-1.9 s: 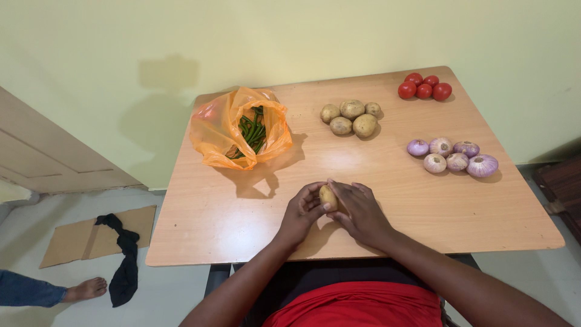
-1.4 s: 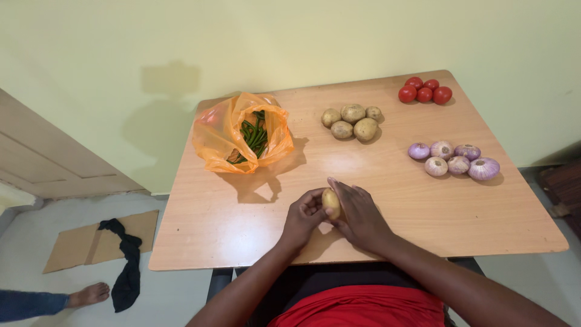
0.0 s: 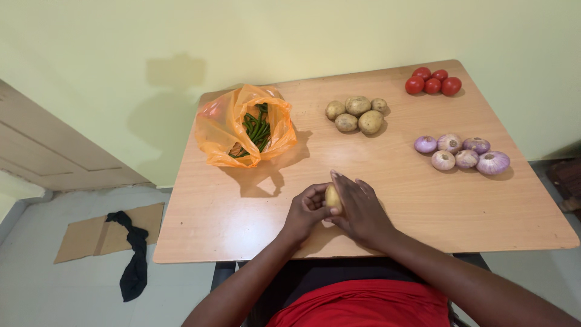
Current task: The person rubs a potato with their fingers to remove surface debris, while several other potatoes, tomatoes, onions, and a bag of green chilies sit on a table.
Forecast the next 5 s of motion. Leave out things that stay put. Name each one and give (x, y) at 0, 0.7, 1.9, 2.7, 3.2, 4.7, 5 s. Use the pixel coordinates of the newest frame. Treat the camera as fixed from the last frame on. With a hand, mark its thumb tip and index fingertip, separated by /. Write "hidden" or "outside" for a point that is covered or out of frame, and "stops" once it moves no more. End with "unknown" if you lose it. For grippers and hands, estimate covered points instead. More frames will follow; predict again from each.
small yellow-brown potato: (333, 198) (332, 197) (327, 190) (333, 198) (327, 191) (332, 194) (323, 189)
left hand: (336, 210)/(334, 187) (337, 210)/(332, 188) (330, 199)/(328, 181) (339, 215)/(333, 180) (332, 203)/(332, 186) (335, 207)/(329, 184) (326, 197)/(329, 187)
right hand: (328, 220)/(334, 175) (336, 214)/(333, 181) (335, 215)/(331, 193) (335, 215)/(332, 180) (338, 210)/(332, 190) (335, 214)/(334, 178) (335, 212)/(330, 189)

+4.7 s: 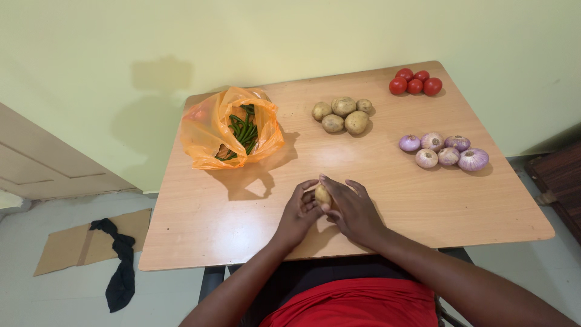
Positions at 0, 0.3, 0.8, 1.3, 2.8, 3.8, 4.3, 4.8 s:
left hand: (326, 207)/(319, 184) (317, 197)/(319, 187) (327, 211)/(322, 186) (326, 215)/(321, 183) (322, 208)/(316, 187) (314, 198)/(316, 189) (316, 202)/(318, 184) (313, 197)/(312, 185)
right hand: (326, 214)/(324, 178) (326, 212)/(321, 189) (327, 215)/(320, 186) (324, 214)/(320, 180) (322, 212)/(322, 182) (324, 217)/(323, 176) (328, 216)/(320, 187) (327, 208)/(323, 189)

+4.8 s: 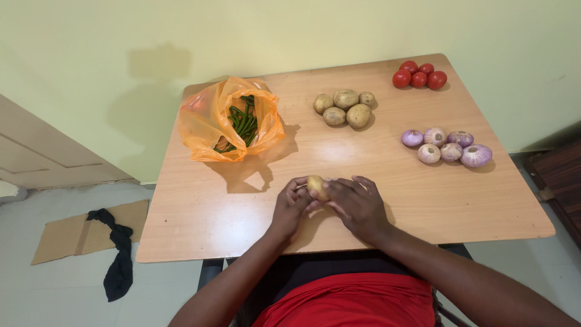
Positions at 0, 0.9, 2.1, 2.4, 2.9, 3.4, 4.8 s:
left hand: (315, 192)/(314, 180) (319, 194)/(327, 185) (325, 204)/(317, 178) (326, 202)/(315, 179) (327, 207)/(320, 179) (330, 210)/(324, 182) (324, 202)/(318, 184)

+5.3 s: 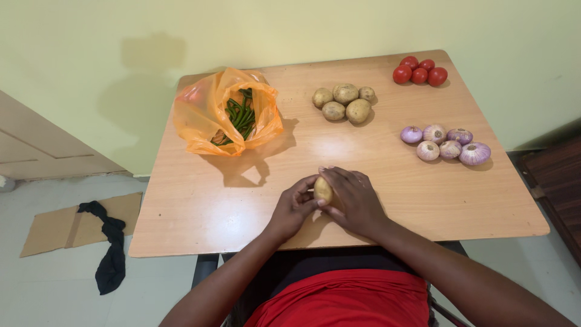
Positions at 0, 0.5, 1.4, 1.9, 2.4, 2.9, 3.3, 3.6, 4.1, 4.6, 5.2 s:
left hand: (323, 202)/(323, 177) (323, 200)/(324, 178) (318, 198)/(318, 181) (318, 199)/(310, 178) (311, 187)/(316, 181) (321, 202)/(322, 180) (324, 209)/(324, 185) (321, 206)/(324, 178) (311, 193)/(320, 172) (314, 195)/(319, 174) (324, 205)/(321, 179)
right hand: (322, 209)/(323, 170) (323, 212)/(320, 178) (323, 211)/(325, 167) (329, 206)/(320, 180) (324, 204)/(319, 189) (326, 207)/(321, 180) (324, 211)/(315, 184) (324, 214)/(319, 179) (321, 211)/(320, 172) stops

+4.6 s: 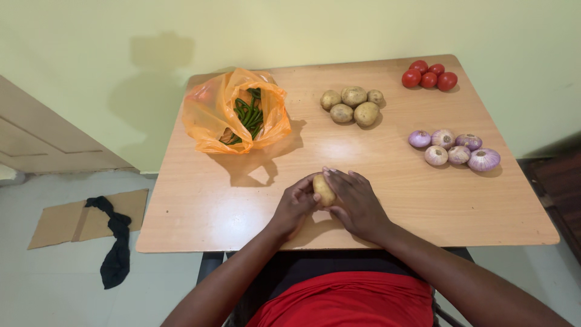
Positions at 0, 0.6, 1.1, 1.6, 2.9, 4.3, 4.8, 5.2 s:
small yellow-brown potato: (323, 190) (325, 191) (331, 196) (325, 187) (321, 188) (335, 186) (333, 190) (338, 180)
left hand: (320, 196)/(325, 175) (330, 206)/(327, 180) (320, 193)/(327, 181) (318, 193)/(316, 175) (324, 197)/(319, 175) (112, 250)/(137, 253) outside (316, 172)/(315, 173)
right hand: (329, 211)/(327, 174) (327, 210)/(325, 174) (325, 213)/(326, 176) (330, 209)/(329, 175) (328, 208)/(325, 179) (333, 204)/(335, 170) (332, 208)/(332, 174) (334, 198)/(341, 163)

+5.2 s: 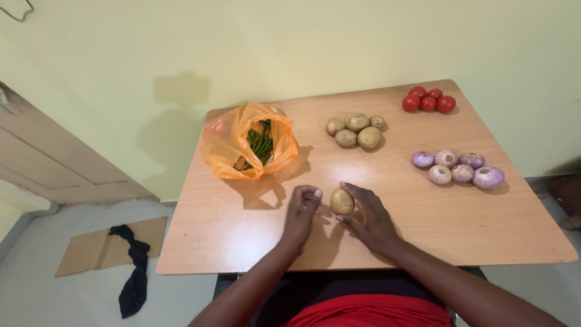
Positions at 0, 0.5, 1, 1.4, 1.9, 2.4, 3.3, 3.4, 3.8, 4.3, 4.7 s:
small yellow-brown potato: (341, 202) (332, 202) (331, 202) (331, 205) (327, 205) (333, 205) (342, 203) (342, 203) (339, 204) (337, 206) (342, 202)
left hand: (320, 194)/(320, 195) (327, 202)/(333, 193) (339, 211)/(333, 195) (339, 216)/(335, 192) (339, 213)/(334, 195) (333, 209)/(334, 192) (258, 174)/(262, 177) (226, 172)/(226, 175) (54, 219)/(61, 234) outside (283, 210)/(286, 202)
right hand: (338, 219)/(344, 185) (337, 222)/(340, 189) (337, 222)/(337, 190) (339, 225)/(333, 191) (334, 226)/(331, 193) (339, 224)/(336, 192) (339, 220)/(339, 187) (339, 221)/(338, 188) (339, 222)/(336, 190) (338, 224)/(333, 191) (339, 221)/(344, 184)

